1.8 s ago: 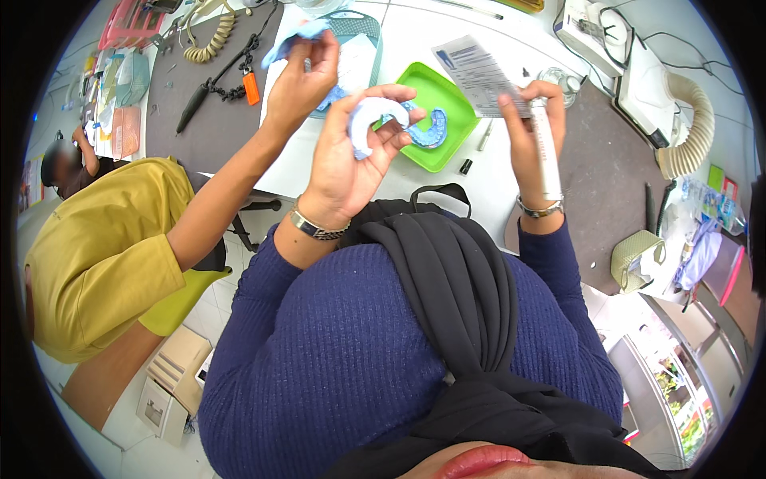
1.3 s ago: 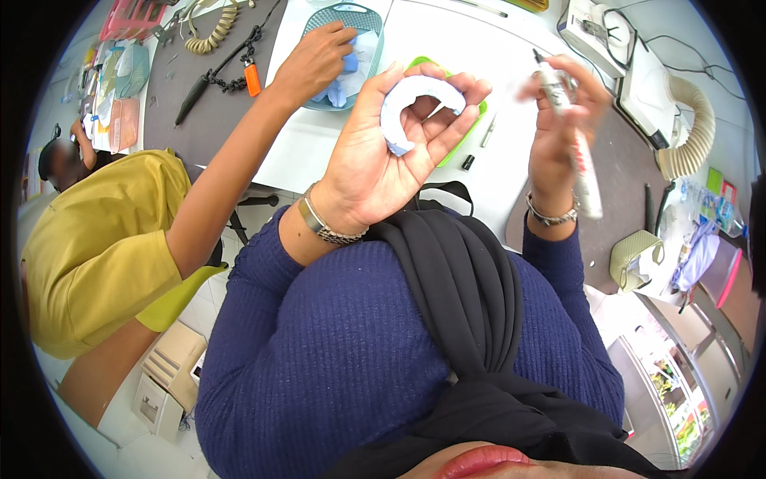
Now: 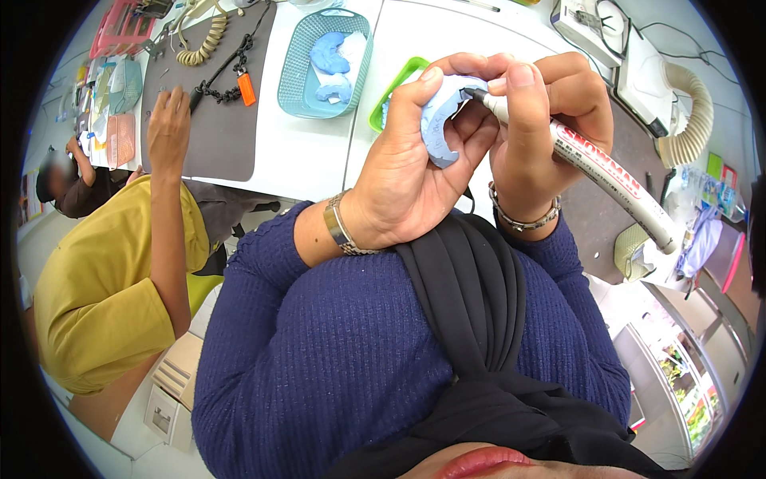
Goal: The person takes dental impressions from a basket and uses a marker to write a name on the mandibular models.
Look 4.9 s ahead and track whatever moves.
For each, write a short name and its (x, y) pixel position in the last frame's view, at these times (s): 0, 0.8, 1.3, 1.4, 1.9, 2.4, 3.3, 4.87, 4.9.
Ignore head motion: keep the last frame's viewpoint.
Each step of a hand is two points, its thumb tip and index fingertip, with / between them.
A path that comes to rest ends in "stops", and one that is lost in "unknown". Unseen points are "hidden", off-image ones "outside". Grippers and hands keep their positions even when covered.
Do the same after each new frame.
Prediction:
left hand: (422, 58)/(487, 64) (417, 60)/(473, 61) (419, 58)/(474, 60) (417, 61)/(470, 62) (415, 63)/(465, 65) (410, 63)/(464, 61) (403, 64)/(461, 60) (441, 110)/(438, 76) (442, 110)/(438, 75)
right hand: (502, 73)/(523, 110) (509, 73)/(530, 110) (517, 73)/(526, 102) (519, 73)/(529, 104) (521, 71)/(530, 101) (518, 70)/(528, 98) (529, 70)/(538, 98) (595, 115)/(556, 100) (590, 115)/(547, 100)

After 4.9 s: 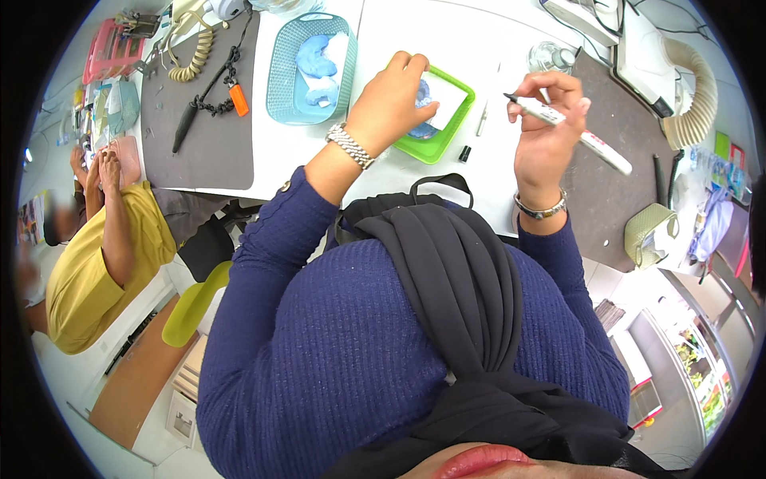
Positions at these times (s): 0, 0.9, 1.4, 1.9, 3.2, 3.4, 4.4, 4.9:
white marker pen: (572, 129) (449, 132) (457, 121) (461, 121) (525, 127) (480, 141) (544, 146) (541, 148)
blue horseshoe-shaped lower dental cast: (423, 91) (415, 77) stops
blue upper dental cast: hidden (394, 109) (394, 109) (403, 104) (439, 104) (401, 116) (405, 155) (392, 155)
printed white paper slip: (444, 98) (408, 94) (414, 85) (417, 84) hidden hidden (397, 86) (397, 86)
left hand: (432, 105)/(425, 69) (384, 117)/(376, 102) (379, 108)/(379, 86) (384, 108)/(389, 93) (432, 118)/(421, 59) (380, 74)/(421, 53) (398, 87)/(453, 83) (395, 90)/(451, 83)
right hand: (584, 99)/(537, 86) (435, 120)/(432, 108) (450, 102)/(444, 93) (457, 101)/(448, 92) (481, 87)/(457, 71) (414, 117)/(444, 84) (444, 96)/(466, 108) (446, 99)/(470, 115)

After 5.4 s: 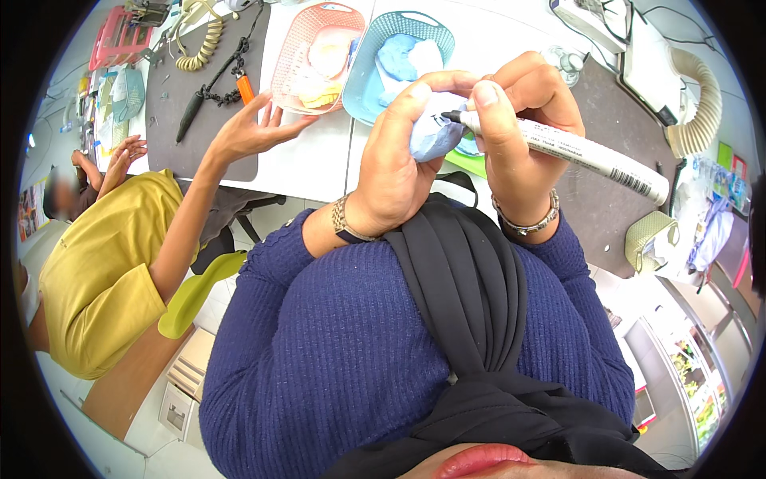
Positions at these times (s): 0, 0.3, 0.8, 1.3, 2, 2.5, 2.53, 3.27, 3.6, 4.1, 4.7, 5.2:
white marker pen: (558, 144) (561, 146) (567, 144) (568, 145) (573, 148) (571, 146) (572, 147) (601, 180) (523, 192) (509, 190) (511, 189) (515, 189)
blue upper dental cast: (437, 126) (438, 126) (439, 125) (441, 126) (440, 126) (440, 126) (440, 126) (466, 143) hidden hidden hidden (437, 127)
small blue lower dental cast: (390, 98) (390, 98) (390, 98) (390, 98) (390, 98) (390, 98) (390, 98) (390, 98) (390, 98) (390, 98) (390, 98) (409, 101)
left hand: (410, 83)/(468, 78) (412, 83)/(475, 72) (412, 81)/(475, 70) (412, 81)/(477, 70) (412, 82)/(476, 72) (412, 81)/(474, 71) (412, 81)/(475, 72) (471, 157)/(466, 136) (462, 142)/(475, 115) (459, 145)/(479, 119) (461, 149)/(473, 138) (395, 94)/(404, 80)
right hand: (472, 95)/(495, 115) (476, 96)/(500, 113) (481, 91)/(505, 115) (485, 88)/(509, 112) (496, 90)/(518, 114) (488, 87)/(511, 112) (492, 87)/(514, 111) (611, 158)/(580, 146) (505, 172)/(514, 160) (495, 178)/(502, 161) (498, 177)/(504, 161) (503, 179)/(509, 161)

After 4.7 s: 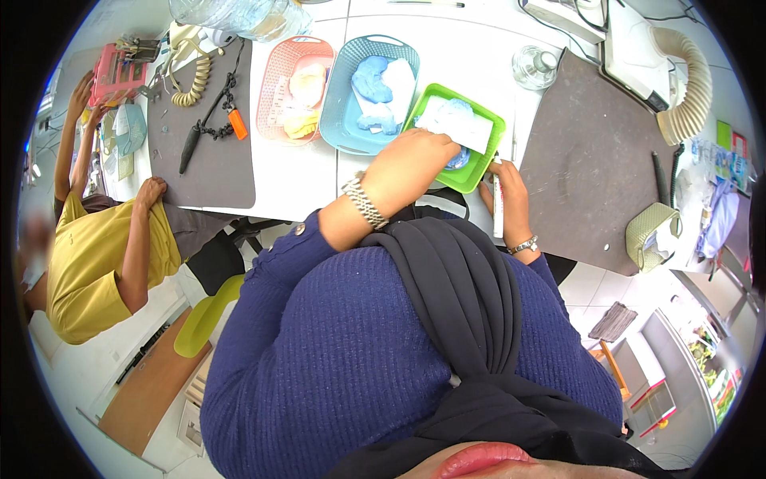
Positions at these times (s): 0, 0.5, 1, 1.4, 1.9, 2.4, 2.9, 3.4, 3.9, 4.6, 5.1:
white marker pen: (498, 198) (502, 198) (514, 150) (407, 101) (369, 106) (397, 95) (386, 114) (393, 127) (384, 140) (439, 159) (482, 167)
small blue lower dental cast: (376, 123) (390, 121) (391, 129) (370, 118) (290, 142) (323, 141) (370, 154) (363, 155) (343, 153) (393, 153) (431, 131)
large blue dental cast: (372, 79) (372, 79) (372, 79) (372, 79) (367, 91) (377, 90) (375, 93) (369, 105) (363, 119) (372, 121) (372, 121)
creased white paper slip: (399, 86) (399, 86) (399, 86) (399, 86) (399, 86) (368, 110) (370, 99) (372, 87) (383, 89) stops
left hand: (440, 165)/(451, 152) (373, 117)/(381, 102) (378, 123)/(386, 111) (356, 129)/(357, 99) (270, 155)/(283, 124) (296, 142)/(315, 121) (355, 161)/(361, 139) (349, 162)/(356, 140) (322, 152)/(338, 137) (373, 146)/(387, 133) (399, 96)/(447, 86)
right hand: (485, 186)/(488, 170) (489, 188)/(493, 170) (491, 121)/(496, 105) (395, 83)/(376, 69) (383, 92)/(368, 78) (388, 92)/(380, 71) (395, 99)/(376, 84) (395, 114)/(377, 96) (383, 127)/(368, 116) (393, 158)/(408, 139) (437, 141)/(460, 132)

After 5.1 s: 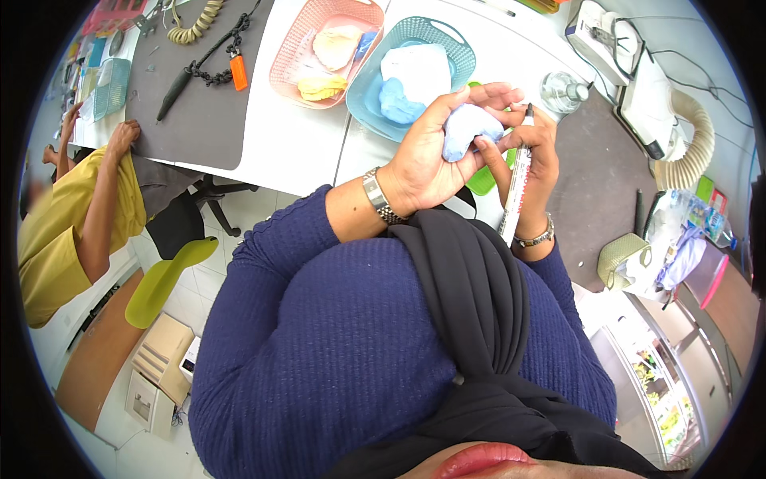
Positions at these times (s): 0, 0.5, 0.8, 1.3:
white marker pen: (518, 177) (570, 205) (569, 194) (563, 198)
small blue lower dental cast: (468, 128) (475, 140) (476, 149) (475, 149)
left hand: (458, 86)/(503, 92) (476, 103)/(508, 120) (484, 111)/(507, 124) (484, 107)/(506, 120)
right hand: (477, 140)/(506, 140) (501, 161)/(525, 165) (493, 147)/(521, 166) (491, 145)/(516, 170)

